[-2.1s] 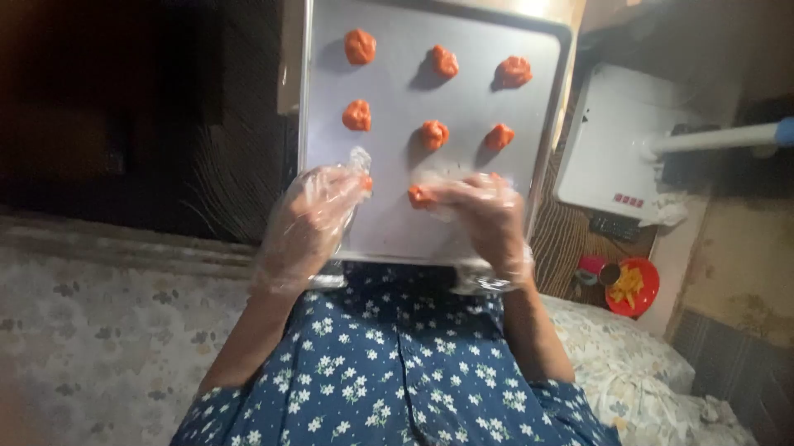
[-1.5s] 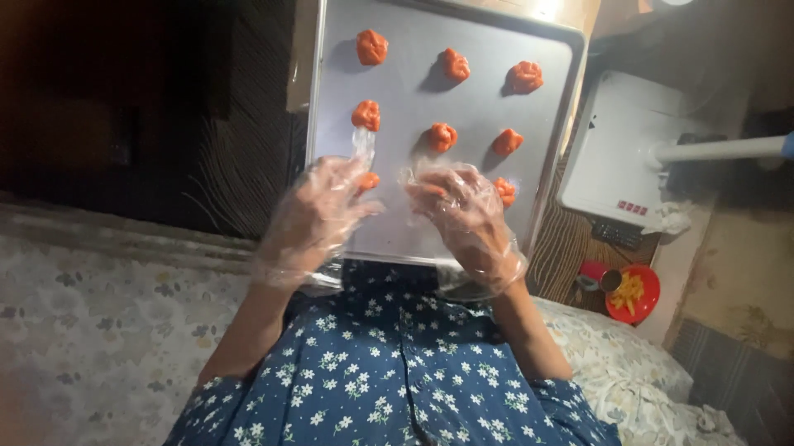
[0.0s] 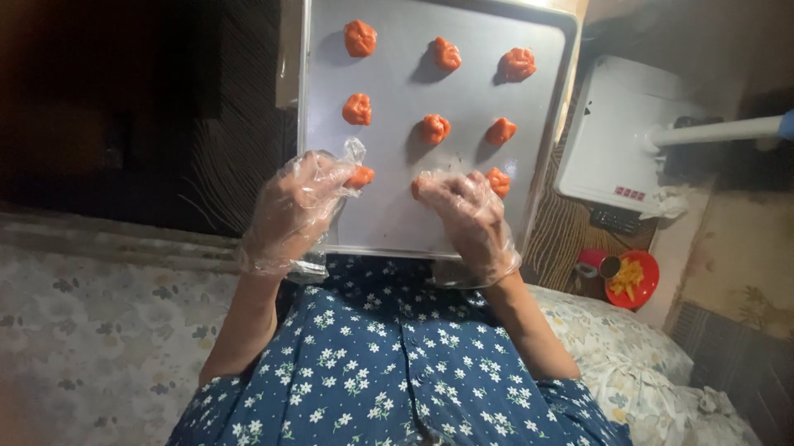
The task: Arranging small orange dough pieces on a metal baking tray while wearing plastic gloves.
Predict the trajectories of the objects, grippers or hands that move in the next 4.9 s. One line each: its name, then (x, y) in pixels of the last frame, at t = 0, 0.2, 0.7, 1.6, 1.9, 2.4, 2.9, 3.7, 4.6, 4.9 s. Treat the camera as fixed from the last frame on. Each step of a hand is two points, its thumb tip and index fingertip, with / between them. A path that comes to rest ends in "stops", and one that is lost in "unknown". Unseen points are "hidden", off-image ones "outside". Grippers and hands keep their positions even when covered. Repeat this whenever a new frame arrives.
left hand: (349, 186)/(352, 175) (349, 189)/(353, 178) (345, 190)/(351, 178) (353, 192)/(353, 179) (386, 197)/(412, 188) (443, 200)/(448, 173) (476, 176)/(469, 182) (406, 203)/(421, 192) (382, 198)/(401, 197) (305, 176)/(317, 176)
right hand: (427, 193)/(418, 189) (453, 198)/(448, 179) (447, 189)/(431, 182) (440, 184)/(429, 177) (442, 196)/(441, 187) (495, 182)/(498, 174) (531, 155)/(562, 125) (520, 193)/(518, 180) (458, 193)/(448, 190) (436, 185)/(422, 191)

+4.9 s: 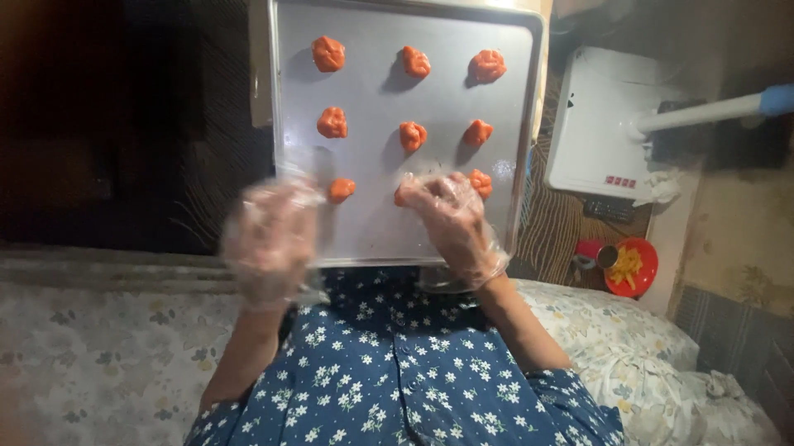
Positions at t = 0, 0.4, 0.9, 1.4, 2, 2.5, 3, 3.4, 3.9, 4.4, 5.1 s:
left hand: (283, 191)/(294, 191) (300, 176)/(271, 144) (291, 153)/(271, 131) (285, 119)/(269, 99) (283, 117)/(269, 94) (283, 67)/(261, 61) outside/(246, 3) outside outside outside outside
right hand: (414, 191)/(400, 197) (400, 193)/(390, 199) (408, 196)/(399, 203) (400, 189)/(398, 195) (432, 195)/(398, 194) (556, 33)/(568, 8) (524, 21)/(532, 21) (549, 9)/(541, 4) (524, 51)/(527, 54) (481, 63)/(490, 43) (487, 73)/(497, 46)

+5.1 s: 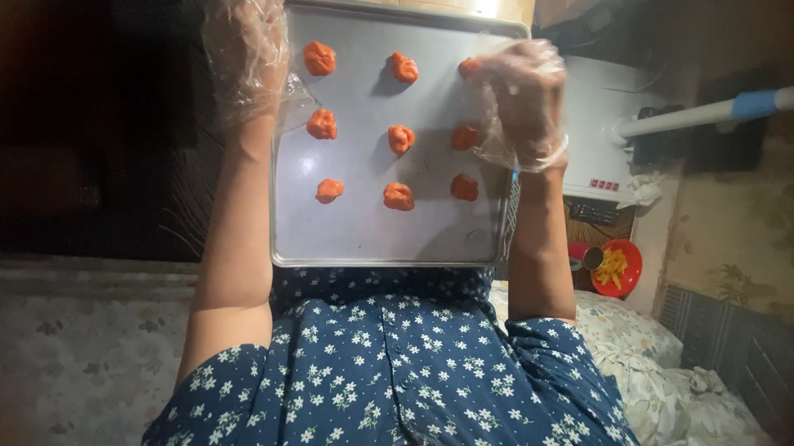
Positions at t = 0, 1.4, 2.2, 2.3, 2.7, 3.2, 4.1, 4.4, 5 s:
left hand: outside/(259, 14) (275, 66)/(261, 34) (264, 77)/(254, 51) (262, 78)/(252, 51) (263, 77)/(251, 50) (261, 75)/(253, 50) (271, 73)/(260, 47) (268, 73)/(261, 48) (262, 73)/(258, 52)
right hand: (472, 85)/(480, 60) (486, 80)/(485, 80) (394, 159)/(380, 145) (404, 145)/(383, 141) (396, 142)/(388, 122) (403, 145)/(386, 141) (425, 151)/(394, 144) (395, 148)/(389, 128) (387, 145)/(376, 145)

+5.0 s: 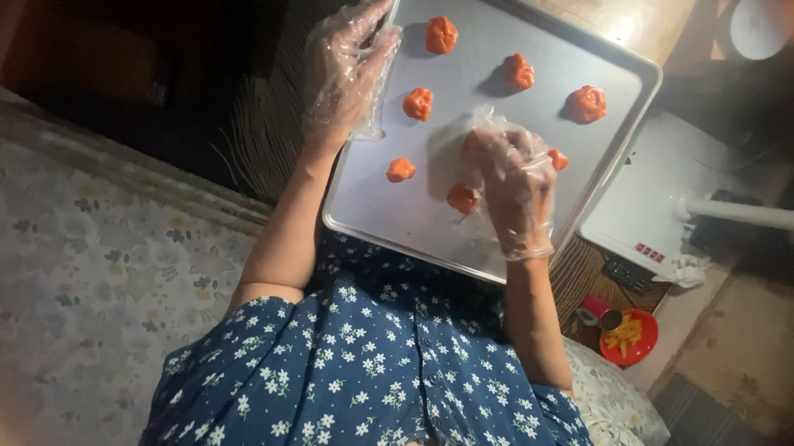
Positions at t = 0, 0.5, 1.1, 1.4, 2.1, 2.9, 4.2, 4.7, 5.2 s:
right hand: (483, 143)/(473, 140) (501, 159)/(485, 140) (491, 157)/(486, 132) (512, 142)/(483, 138) (525, 142)/(485, 118) (485, 141)/(500, 124) (499, 135)/(484, 135) (495, 123)/(481, 126) (528, 139)/(501, 130)

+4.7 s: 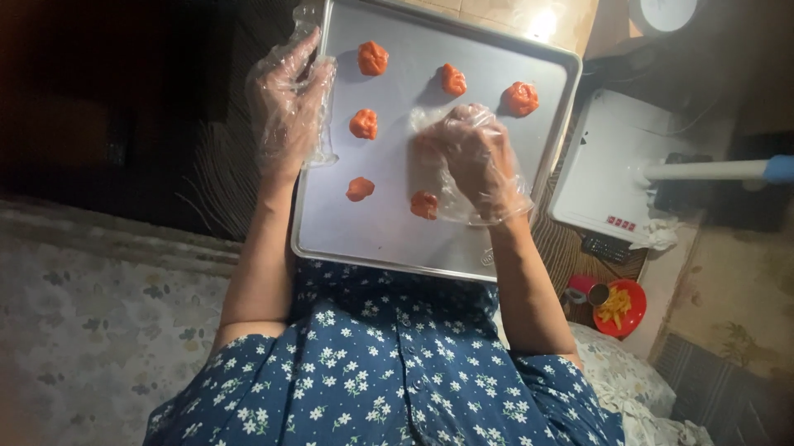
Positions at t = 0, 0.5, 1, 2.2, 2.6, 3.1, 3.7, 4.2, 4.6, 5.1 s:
right hand: (437, 131)/(425, 136) (472, 140)/(445, 136) (461, 142)/(449, 153) (452, 124)/(438, 139) (466, 128)/(443, 130) (456, 138)/(435, 140) (438, 138)/(440, 129) (558, 135)/(528, 120) (533, 218)/(561, 207) (517, 160)/(521, 147)

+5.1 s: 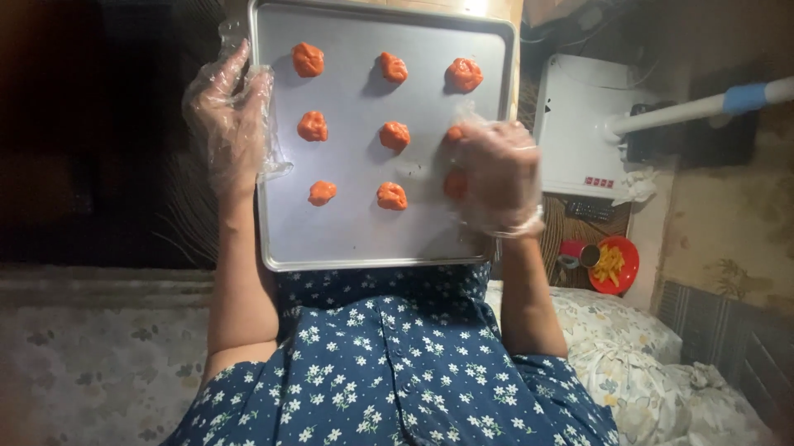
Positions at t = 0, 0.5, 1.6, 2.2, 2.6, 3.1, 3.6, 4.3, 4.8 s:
right hand: (470, 139)/(471, 125) (469, 136)/(485, 140) (496, 149)/(489, 117) (469, 128)/(466, 125) (467, 123)/(473, 109) (462, 128)/(463, 119) (487, 127)/(484, 122) (461, 123)/(467, 119) (461, 121)/(464, 117)

